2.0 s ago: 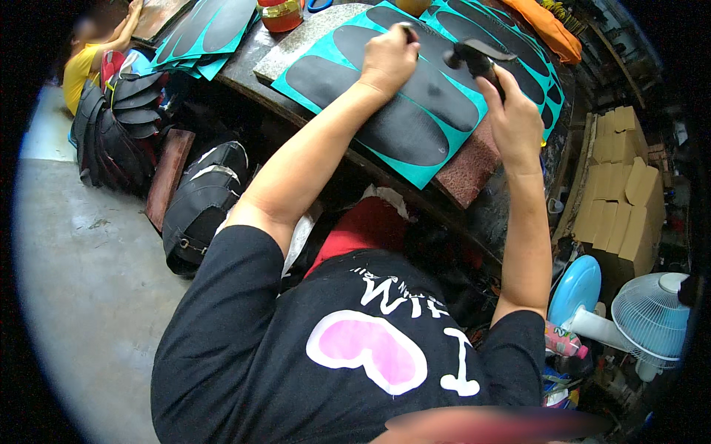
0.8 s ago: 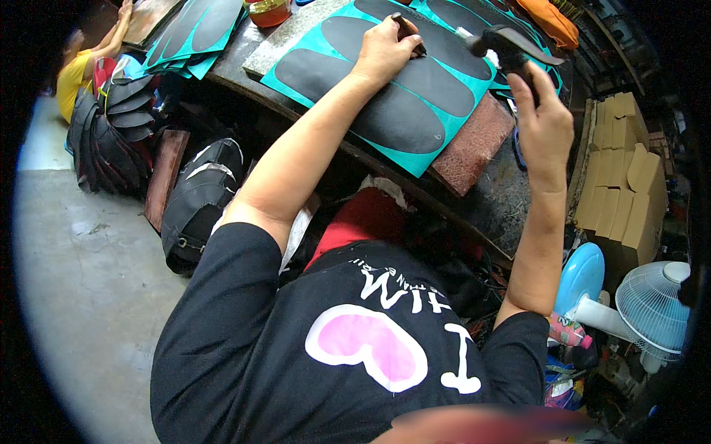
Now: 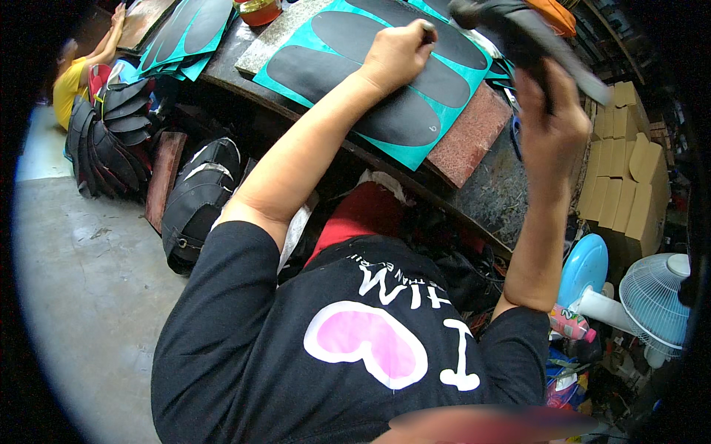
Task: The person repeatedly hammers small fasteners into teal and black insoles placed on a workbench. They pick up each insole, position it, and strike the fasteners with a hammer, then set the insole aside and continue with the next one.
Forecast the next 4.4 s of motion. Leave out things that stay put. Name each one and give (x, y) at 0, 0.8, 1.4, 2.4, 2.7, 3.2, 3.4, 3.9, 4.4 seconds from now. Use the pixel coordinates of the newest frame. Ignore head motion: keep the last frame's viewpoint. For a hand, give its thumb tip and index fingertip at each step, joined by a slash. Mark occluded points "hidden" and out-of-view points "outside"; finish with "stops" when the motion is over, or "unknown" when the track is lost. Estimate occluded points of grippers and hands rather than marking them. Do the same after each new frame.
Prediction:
claw hammer with black wrapped handle: (528, 47) (504, 80) (470, 27) (499, 45) (511, 52) (514, 58) (559, 47) (504, 67) (476, 35)
small dark metal punch: (428, 34) (378, 7) (413, 24) (427, 31) (406, 29) (409, 30) (420, 32) (384, 21) (415, 26)
left hand: (434, 45)/(430, 36) (390, 10)/(387, 9) (411, 35)/(407, 30) (421, 36)/(416, 28) (415, 31)/(410, 26) (426, 36)/(419, 32) (431, 42)/(424, 33) (394, 22)/(386, 20) (414, 35)/(408, 27)
right hand: (512, 72)/(529, 55) (507, 95)/(517, 85) (465, 41)/(481, 25) (501, 62)/(516, 47) (511, 71)/(522, 56) (512, 74)/(524, 61) (540, 76)/(554, 58) (504, 80)/(515, 71) (472, 54)/(487, 42)

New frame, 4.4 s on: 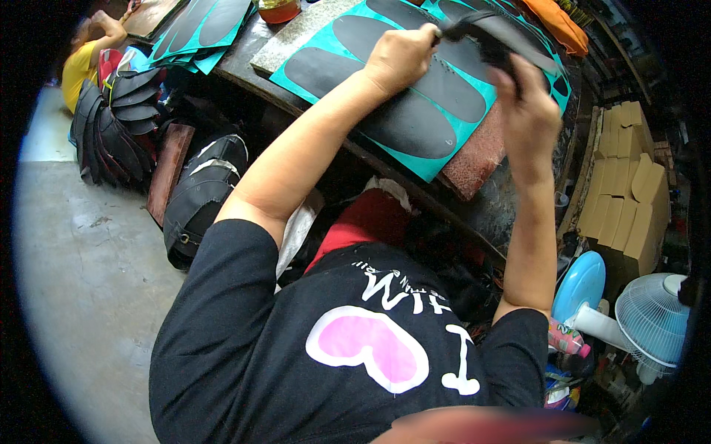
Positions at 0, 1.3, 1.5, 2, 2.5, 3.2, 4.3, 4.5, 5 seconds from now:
claw hammer with black wrapped handle: (497, 53) (528, 71) (560, 70) (512, 76) (498, 69) (551, 63) (498, 62) (530, 63) (515, 78)
small dark metal punch: (434, 37) (423, 39) (437, 43) (410, 34) (417, 32) (424, 40) (444, 45) (416, 38) (403, 29)
left hand: (432, 46)/(427, 38) (438, 46)/(432, 40) (446, 54)/(441, 44) (419, 39)/(411, 33) (427, 41)/(422, 35) (434, 45)/(427, 38) (438, 51)/(433, 39) (427, 41)/(420, 36) (421, 35)/(415, 33)
right hand: (492, 72)/(507, 61) (522, 89)/(537, 75) (532, 94)/(550, 79) (513, 91)/(523, 80) (497, 78)/(509, 68) (544, 92)/(555, 76) (501, 76)/(512, 67) (532, 82)/(541, 70) (513, 93)/(524, 84)

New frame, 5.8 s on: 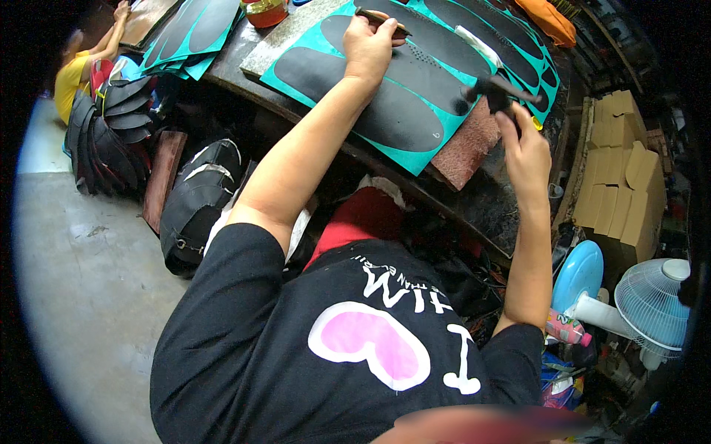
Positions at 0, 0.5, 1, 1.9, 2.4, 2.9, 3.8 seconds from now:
claw hammer with black wrapped handle: (499, 100) (489, 147) (491, 149) (525, 168) (526, 153) (501, 116) (499, 58)
small dark metal punch: (381, 21) (544, 99) (535, 68) (347, 27) (366, 50) (372, 46) (381, 46)
large teal sheet with black insoles: (391, 81) (391, 81) (391, 81) (423, 63) (441, 71) (441, 71) (432, 72)
left hand: (396, 21)/(391, 18) (540, 113)/(546, 106) (535, 83)/(529, 71) (359, 26)/(355, 29) (376, 53)/(366, 51) (387, 48)/(383, 45) (393, 49)/(387, 48)
right hand: (501, 117)/(509, 108) (489, 162)/(502, 155) (489, 163)/(501, 160) (522, 182)/(524, 169) (526, 168)/(528, 155) (503, 136)/(505, 121) (498, 83)/(509, 66)

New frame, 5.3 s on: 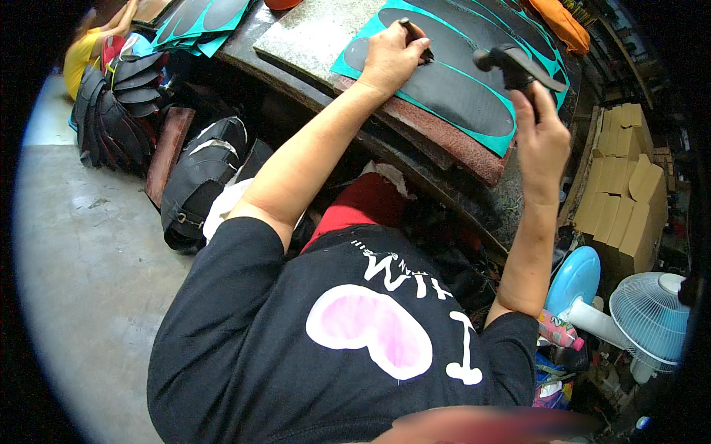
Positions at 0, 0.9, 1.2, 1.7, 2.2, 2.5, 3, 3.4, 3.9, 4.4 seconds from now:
claw hammer with black wrapped handle: (517, 77) (511, 85) (512, 94) (473, 61) (491, 59) (547, 64) (557, 67) (528, 80) (511, 87) (549, 57)
small dark metal punch: (416, 38) (446, 48) (384, 34) (424, 40) (431, 42) (409, 35) (417, 38) (419, 38) (409, 28) (393, 35)
left hand: (427, 41)/(422, 38) (450, 53)/(442, 47) (396, 32)/(391, 31) (421, 49)/(416, 40) (427, 48)/(419, 40) (422, 42)/(413, 37) (430, 43)/(420, 38) (437, 45)/(429, 41) (425, 30)/(419, 28) (408, 40)/(402, 36)
right hand: (513, 92)/(525, 84) (506, 101)/(519, 92) (510, 108)/(518, 98) (479, 74)/(494, 62) (497, 79)/(509, 69) (538, 91)/(547, 76) (544, 96)/(551, 81) (523, 98)/(531, 89) (509, 101)/(517, 96) (538, 87)/(541, 68)

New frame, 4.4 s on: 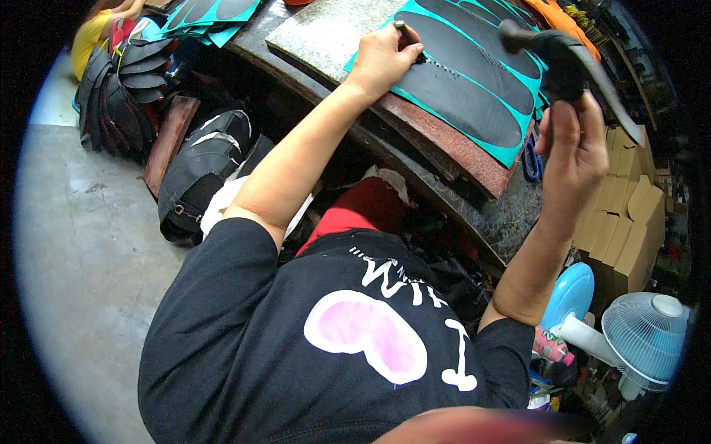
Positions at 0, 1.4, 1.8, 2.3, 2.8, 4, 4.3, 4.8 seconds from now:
claw hammer with black wrapped handle: (565, 78) (539, 87) (515, 89) (546, 73) (552, 72) (531, 75) (504, 80) (500, 80)
small dark metal punch: (409, 40) (429, 44) (456, 58) (416, 41) (424, 43) (416, 43) (451, 51) (452, 56)
left hand: (423, 46)/(417, 42) (444, 51)/(437, 45) (454, 58)/(448, 51) (431, 49)/(423, 42) (435, 49)/(428, 44) (429, 49)/(423, 46) (445, 58)/(438, 47) (451, 63)/(445, 50)
right hand: (553, 107)/(557, 87) (535, 106)/(540, 98) (509, 107)/(518, 103) (540, 101)/(544, 85) (539, 101)/(544, 90) (529, 99)/(531, 89) (503, 94)/(514, 90) (504, 93)/(518, 85)

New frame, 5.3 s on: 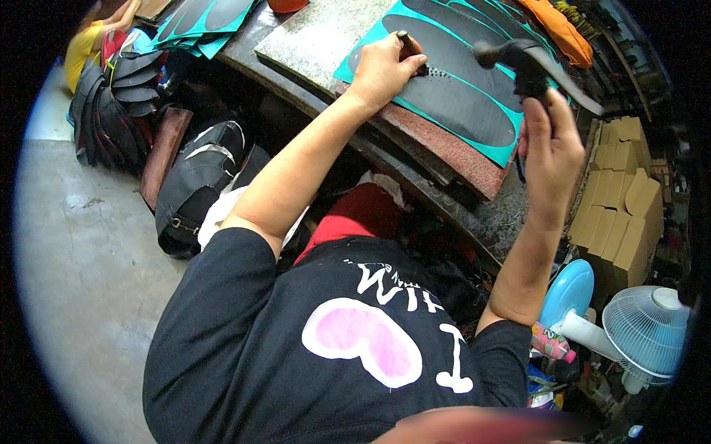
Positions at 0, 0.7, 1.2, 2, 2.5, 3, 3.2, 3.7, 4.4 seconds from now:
claw hammer with black wrapped handle: (531, 80) (515, 156) (514, 168) (500, 154) (529, 159) (546, 181) (526, 162) (512, 183) (513, 149)
small dark metal punch: (412, 51) (386, 24) outside hidden hidden (318, 48) (353, 36) (331, 48) (396, 35)
large teal sheet with black insoles: (444, 75) (454, 65) (504, 35) (492, 38) stops
teal sheet with two black insoles: (207, 18) (207, 18) (207, 18) outside outside (415, 100) (431, 112) (423, 133) (418, 131)
reddish-brown punching board: (441, 143) (441, 143) (441, 143) (441, 143) (441, 143) (441, 143) (448, 127) (465, 88) hidden
left hand: (425, 58)/(418, 54) (397, 25)/(395, 23) outside (232, 11)/(223, 6) (261, 26)/(254, 33) (335, 81)/(323, 55) (366, 74)/(352, 44) (346, 86)/(334, 57) (407, 34)/(405, 32)
right hand: (527, 104)/(533, 90) (513, 168)/(519, 164) (514, 180)/(521, 171) (498, 170)/(507, 166) (531, 171)/(521, 165) (546, 189)/(534, 184) (520, 175)/(510, 174) (506, 194)/(503, 184) (508, 163)/(510, 159)

